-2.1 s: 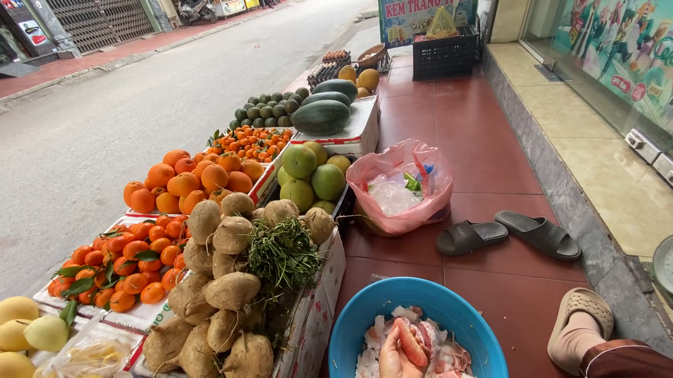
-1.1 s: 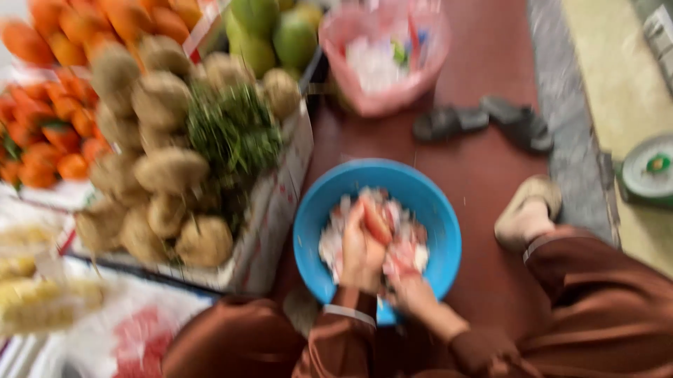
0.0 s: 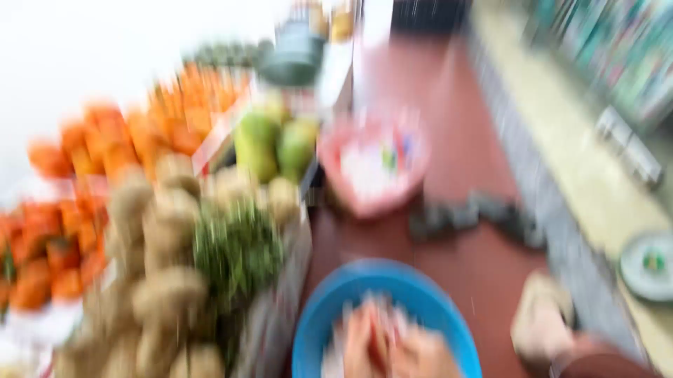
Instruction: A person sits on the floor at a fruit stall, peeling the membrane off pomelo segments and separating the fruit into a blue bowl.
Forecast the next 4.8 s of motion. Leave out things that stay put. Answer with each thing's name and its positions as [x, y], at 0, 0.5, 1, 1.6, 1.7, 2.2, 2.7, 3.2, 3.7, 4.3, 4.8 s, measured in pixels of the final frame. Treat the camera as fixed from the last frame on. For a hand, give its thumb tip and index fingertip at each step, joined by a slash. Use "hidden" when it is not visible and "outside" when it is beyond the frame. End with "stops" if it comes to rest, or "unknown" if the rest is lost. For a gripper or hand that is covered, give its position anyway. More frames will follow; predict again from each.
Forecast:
pink pomelo segment: [377, 338] [376, 308] [374, 282] [383, 304] [385, 303] [385, 304] [380, 305] [382, 302] stops

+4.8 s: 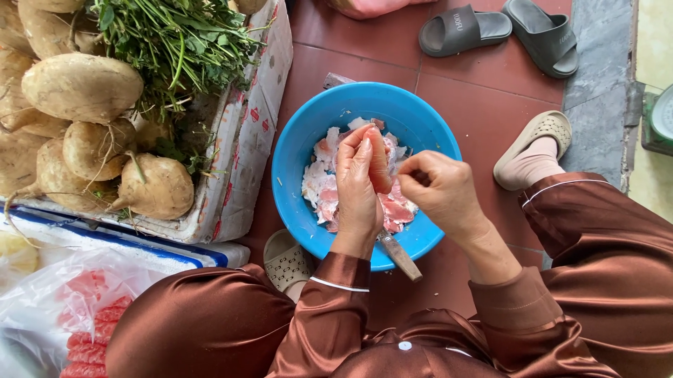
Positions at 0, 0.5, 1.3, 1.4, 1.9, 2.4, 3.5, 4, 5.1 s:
pink pomelo segment: [379, 161] [385, 165] [388, 170] [388, 170] [388, 171] [387, 172] [380, 173] [391, 175] [396, 175]
left hand: [368, 142]/[369, 126] [373, 144]/[377, 127] [378, 147]/[385, 132] [379, 147]/[386, 132] [379, 149]/[387, 134] [378, 148]/[387, 134] [370, 145]/[386, 133] [381, 152]/[391, 139] [390, 154]/[394, 142]
right hand: [401, 179]/[401, 176] [400, 174]/[400, 168] [400, 180]/[399, 174] [401, 181]/[398, 174] [400, 180]/[400, 176] [400, 182]/[399, 176] [411, 211]/[405, 208] [403, 180]/[401, 174] [424, 167]/[423, 170]

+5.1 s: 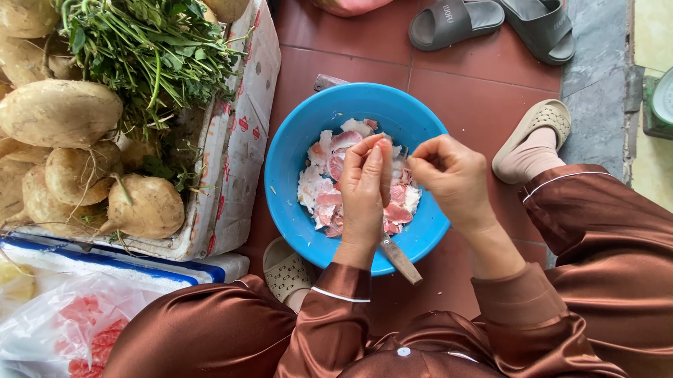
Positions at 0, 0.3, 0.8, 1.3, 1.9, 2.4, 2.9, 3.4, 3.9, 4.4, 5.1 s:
pink pomelo segment: [385, 172] [381, 170] [385, 170] [384, 171] [372, 175] [374, 176] [368, 175] [363, 173] [368, 174] [380, 176] [390, 178]
knife with dark blade and wooden handle: [391, 250] [391, 250] [391, 250] [391, 250] [391, 250] [402, 249] [459, 236] [425, 294] [434, 284] hidden hidden
left hand: [377, 152]/[381, 138] [370, 151]/[374, 138] [378, 150]/[379, 137] [373, 151]/[375, 138] [352, 148]/[377, 141] [353, 146]/[376, 137] [340, 140]/[373, 128] [346, 143]/[373, 132] [348, 146]/[373, 133] [359, 150]/[386, 135] [380, 152]/[403, 137]
right hand: [413, 162]/[412, 165] [401, 174]/[405, 168] [395, 174]/[394, 168] [398, 179]/[395, 174] [384, 226]/[392, 217] [393, 245]/[382, 228] [454, 225]/[441, 201] [417, 271]/[420, 211] [420, 269]/[423, 213] [409, 259]/[412, 205] [404, 249]/[406, 196]

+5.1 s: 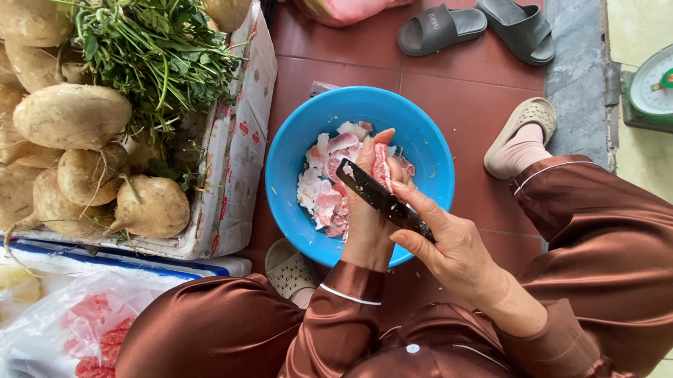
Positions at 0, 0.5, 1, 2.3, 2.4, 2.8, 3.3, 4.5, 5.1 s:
pink pomelo segment: [382, 172] [377, 177] [393, 174] [383, 179] [381, 177] [386, 176] [402, 179] [395, 178] [407, 186]
knife with dark blade and wooden handle: [412, 220] [421, 230] [438, 216] [453, 233] [449, 237] [452, 234] [454, 221] [449, 222] [445, 208]
left hand: [370, 148]/[392, 132] [352, 144]/[383, 124] [376, 159]/[389, 131] [369, 144]/[395, 130] [367, 144]/[393, 132] [368, 143]/[394, 131] [393, 149]/[414, 137] [378, 147]/[401, 129] [390, 152]/[415, 134]
right hand: [398, 240]/[398, 188] [427, 246]/[412, 195] [410, 241]/[415, 181] [450, 260]/[446, 188] [440, 265]/[433, 198] [442, 261]/[434, 194] [424, 250]/[429, 190] [424, 253]/[423, 186] [425, 238]/[415, 189]

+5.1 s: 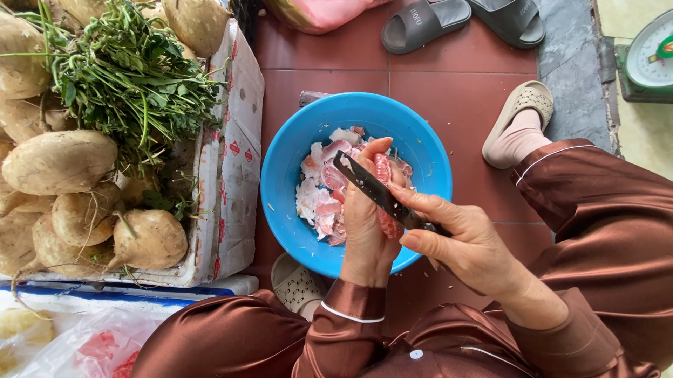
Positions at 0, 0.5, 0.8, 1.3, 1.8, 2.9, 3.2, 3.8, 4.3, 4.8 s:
pink pomelo segment: [386, 194] [365, 193] [371, 192] [380, 194] [376, 193] [384, 200] [378, 200] [382, 198] [385, 205] [355, 190]
knife with dark blade and wooden handle: [411, 220] [491, 231] [414, 238] [406, 226] [409, 231] [427, 205] [427, 215] [423, 218] [417, 211] [439, 241]
left hand: [365, 163]/[389, 141] [350, 158]/[375, 140] [362, 168]/[367, 138] [372, 170]/[372, 145] [373, 173]/[367, 145] [382, 169]/[398, 152] [368, 165]/[389, 150] [363, 165]/[384, 148] [367, 169]/[379, 153] [327, 163]/[343, 142]
right hand: [409, 244]/[396, 196] [475, 219]/[451, 169] [412, 258]/[402, 188] [403, 245]/[394, 180] [404, 248]/[396, 184] [427, 224]/[407, 182] [429, 217]/[409, 180] [420, 227]/[400, 167] [411, 233]/[404, 181] [429, 229]/[417, 169]

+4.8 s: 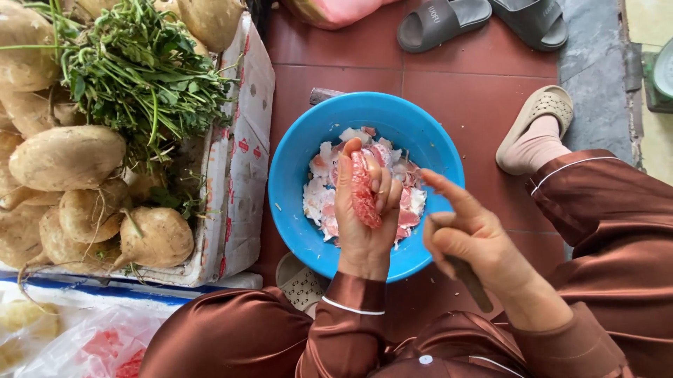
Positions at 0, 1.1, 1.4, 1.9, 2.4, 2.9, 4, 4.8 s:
pink pomelo segment: [364, 190] [344, 200] [363, 194] [408, 191] [230, 299] outside outside hidden
knife with dark blade and wooden handle: [447, 245] [393, 262] [393, 262] [393, 262] [393, 262] [393, 262] [393, 262] [370, 273]
left hand: [337, 161]/[354, 141] [323, 169]/[335, 148] [340, 169]/[348, 145] [394, 225]/[378, 199] [334, 342]/[327, 299] outside outside [343, 193]/[340, 182]
right hand: [438, 232]/[428, 171] [410, 215]/[410, 214] [365, 196]/[363, 172] [423, 172]/[413, 158] [269, 239]/[233, 196] outside [23, 322]/[17, 303] [363, 278]/[357, 242]

